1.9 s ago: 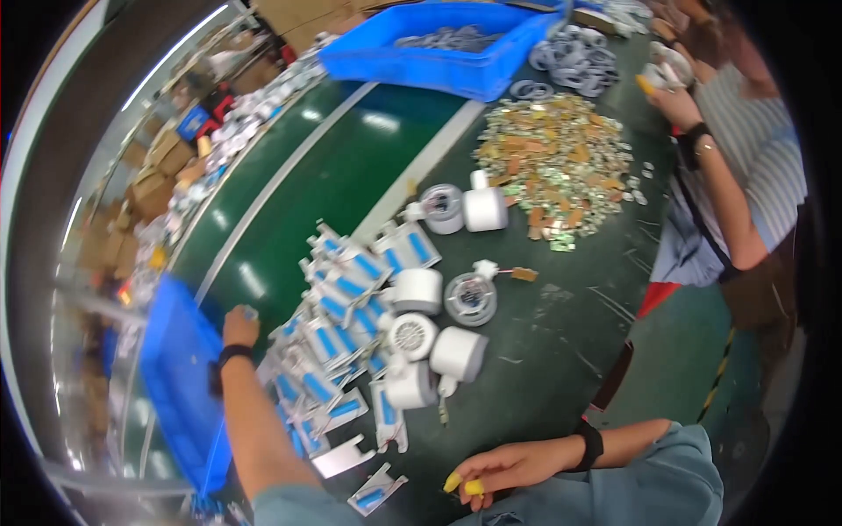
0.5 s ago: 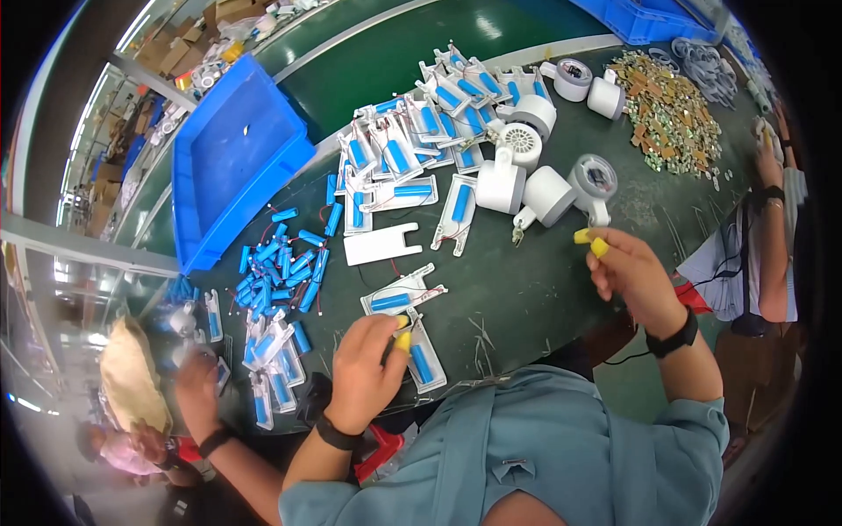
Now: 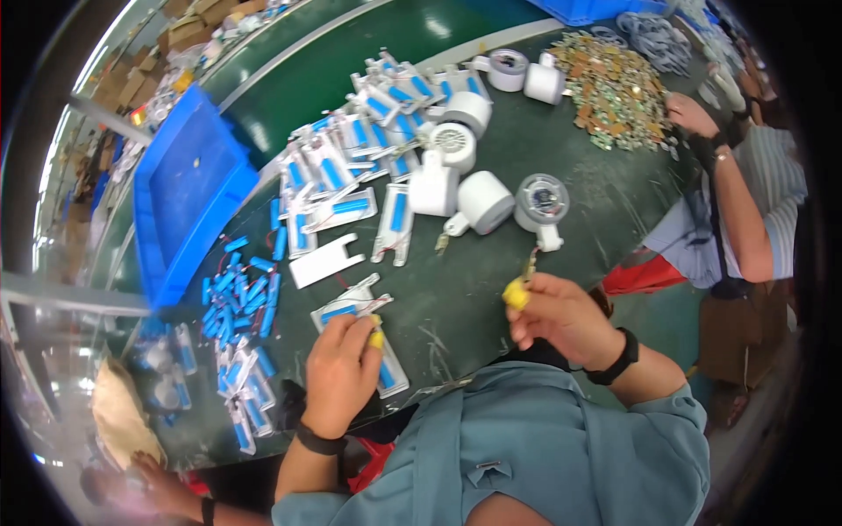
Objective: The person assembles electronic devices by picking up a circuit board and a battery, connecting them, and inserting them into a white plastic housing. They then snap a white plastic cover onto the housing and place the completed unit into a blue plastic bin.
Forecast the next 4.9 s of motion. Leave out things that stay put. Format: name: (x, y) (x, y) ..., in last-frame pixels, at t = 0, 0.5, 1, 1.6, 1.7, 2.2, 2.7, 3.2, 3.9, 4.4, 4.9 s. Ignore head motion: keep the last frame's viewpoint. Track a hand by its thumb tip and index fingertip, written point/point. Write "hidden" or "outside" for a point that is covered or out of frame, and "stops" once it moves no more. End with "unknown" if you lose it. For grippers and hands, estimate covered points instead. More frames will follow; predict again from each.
white fan head with wired circuit board: (542, 203) (538, 204) (543, 253) (430, 284) stops
white housing with blue battery: (387, 370) (387, 368) (384, 376) (412, 381) (414, 380) (414, 377) (418, 379) hidden hidden hidden hidden
left hand: (374, 346)/(370, 322) (372, 342)/(379, 323) (371, 370)/(382, 352) (420, 375)/(423, 347) (425, 377)/(427, 345) (429, 375)/(435, 343) (430, 372)/(430, 348) (425, 373)/(429, 352) (433, 375)/(435, 355) (434, 372)/(437, 355) (429, 376)/(434, 356)
right hand: (521, 295)/(511, 298) (526, 278)/(505, 277) (528, 334)/(521, 340) (465, 369)/(464, 373) (465, 369)/(463, 373) (466, 368)/(463, 373) (466, 366)/(465, 369) (465, 367)/(464, 370) (465, 363)/(460, 371) (464, 364)/(467, 371) (460, 364)/(442, 373)

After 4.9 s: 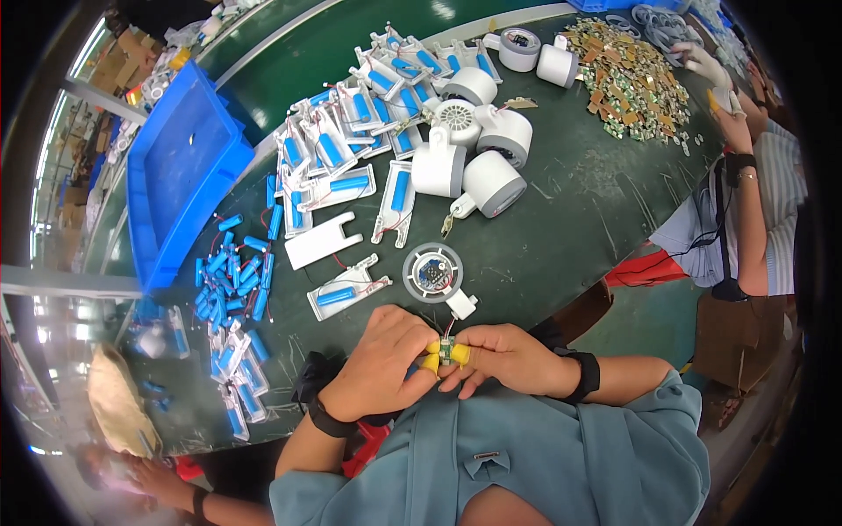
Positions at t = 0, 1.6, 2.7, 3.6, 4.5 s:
white fan head with wired circuit board: (433, 272) (438, 274) (441, 275) (430, 277) (418, 298)
left hand: (428, 364)/(435, 343) (429, 361)/(435, 341) (434, 358)/(437, 339) (425, 362)/(432, 342) (384, 379)/(383, 353)
right hand: (461, 352)/(442, 360) (460, 349)/(443, 353) (461, 352)/(446, 354) (461, 360)/(440, 356) (478, 343)/(461, 333)

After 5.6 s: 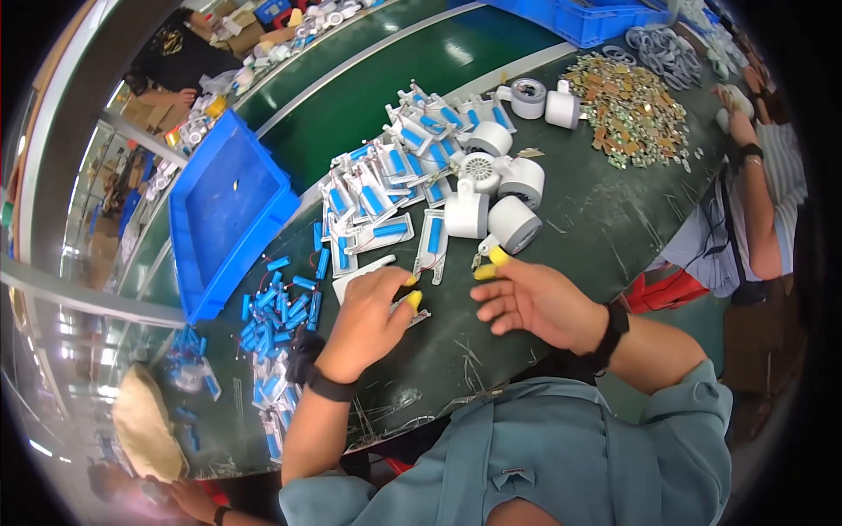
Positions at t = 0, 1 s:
white fan head with grey rim: (513, 224) (508, 257)
white housing with blue battery: (433, 242) (447, 330)
white housing with blue battery: (408, 316) (378, 340)
left hand: (407, 304)/(408, 281) (464, 359)/(475, 349)
right hand: (499, 268)/(478, 280) (503, 323)/(495, 329)

